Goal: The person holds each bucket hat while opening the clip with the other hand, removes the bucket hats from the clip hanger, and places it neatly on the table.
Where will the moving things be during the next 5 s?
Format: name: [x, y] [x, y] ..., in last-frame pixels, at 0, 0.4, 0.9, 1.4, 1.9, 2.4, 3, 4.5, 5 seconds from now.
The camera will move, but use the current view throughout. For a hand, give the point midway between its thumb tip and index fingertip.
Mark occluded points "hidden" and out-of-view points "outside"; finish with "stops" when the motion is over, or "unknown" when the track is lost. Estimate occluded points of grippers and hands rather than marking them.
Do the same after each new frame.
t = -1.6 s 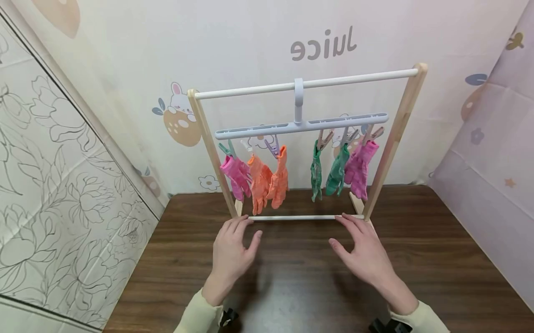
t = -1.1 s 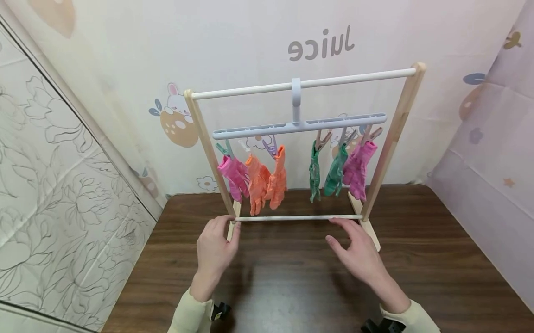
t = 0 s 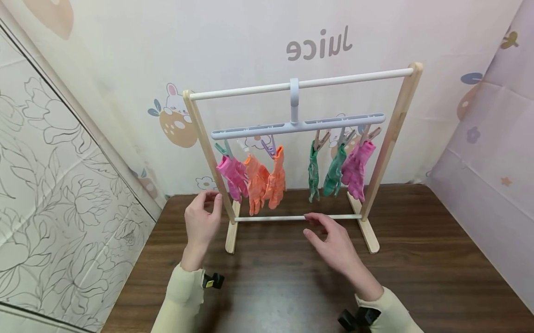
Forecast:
pink glove: [234, 176] [234, 176] [235, 175] [235, 176] [235, 179] [239, 183] [235, 182] [246, 213] [247, 215]
left hand: [226, 194] [228, 182] [231, 173] [232, 173] [232, 175] [237, 180] [241, 182] [243, 191] [245, 192]
right hand: [314, 224] [306, 216] [295, 197] [281, 193] [273, 186] [262, 179] [242, 172] [232, 163] [231, 163]

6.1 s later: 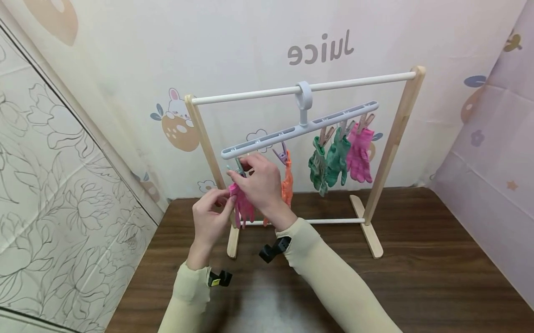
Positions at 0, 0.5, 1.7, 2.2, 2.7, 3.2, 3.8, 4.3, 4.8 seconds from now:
pink glove: [242, 203] [244, 204] [238, 211] [234, 222] [228, 235] [226, 246] [225, 264] [225, 268] [222, 271]
left hand: [242, 195] [242, 196] [231, 208] [226, 218] [221, 231] [219, 242] [221, 256] [219, 257] [216, 257]

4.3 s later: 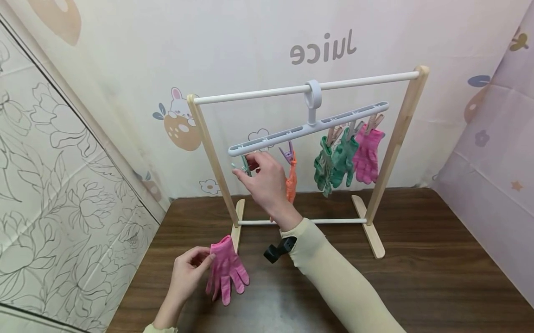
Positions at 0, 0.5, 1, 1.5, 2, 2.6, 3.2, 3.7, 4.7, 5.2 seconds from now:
pink glove: [226, 267] [225, 272] [226, 275] [227, 278] [221, 276] stops
left hand: [221, 256] [218, 257] [215, 259] [213, 261] [213, 258] [213, 250] [218, 249] [225, 250] [264, 212] [282, 200]
right hand: [246, 166] [246, 165] [246, 164] [247, 162] [248, 163] [250, 166] [258, 161] [268, 154] [274, 157] [276, 157]

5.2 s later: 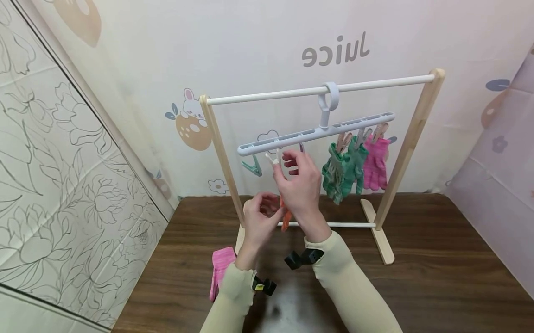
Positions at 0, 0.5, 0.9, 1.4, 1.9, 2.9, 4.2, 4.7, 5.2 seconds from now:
orange glove: [286, 219] [287, 219] [289, 221] [288, 219] [282, 213] [277, 208] [272, 220] [272, 229] [275, 236]
left hand: [291, 201] [291, 200] [293, 202] [294, 202] [287, 201] [280, 202] [271, 215] [273, 223] [275, 228]

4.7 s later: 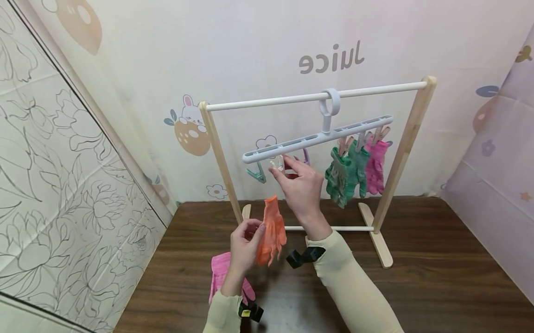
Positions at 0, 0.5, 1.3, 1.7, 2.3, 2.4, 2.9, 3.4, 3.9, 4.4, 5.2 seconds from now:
orange glove: [271, 232] [274, 238] [274, 251] [275, 262] [273, 277] [273, 279] stops
left hand: [272, 226] [274, 231] [274, 243] [276, 253] [272, 264] [272, 266] [266, 269] [263, 272] [261, 270] [260, 267] [265, 255]
right hand: [283, 161] [285, 161] [285, 161] [285, 161] [285, 161] [285, 161] [287, 161] [287, 163] [289, 163] [296, 165] [314, 159]

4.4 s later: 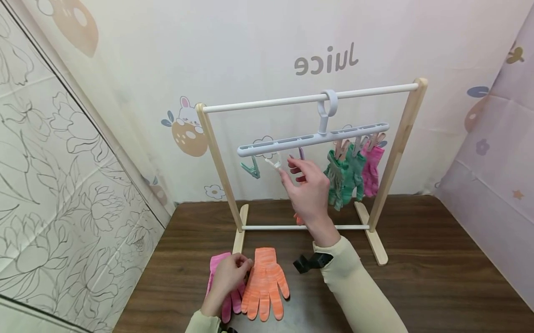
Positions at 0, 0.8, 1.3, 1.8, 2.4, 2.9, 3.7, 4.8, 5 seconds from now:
orange glove: [299, 218] [299, 218] [299, 218] [299, 218] [299, 218] [299, 218] [295, 199] [302, 199] [299, 198]
left hand: [257, 266] [262, 254] [271, 247] [273, 248] [282, 238] [298, 224] [306, 211] [309, 201] [309, 197]
right hand: [292, 165] [310, 160] [306, 159] [309, 159] [311, 160] [308, 160] [303, 161] stops

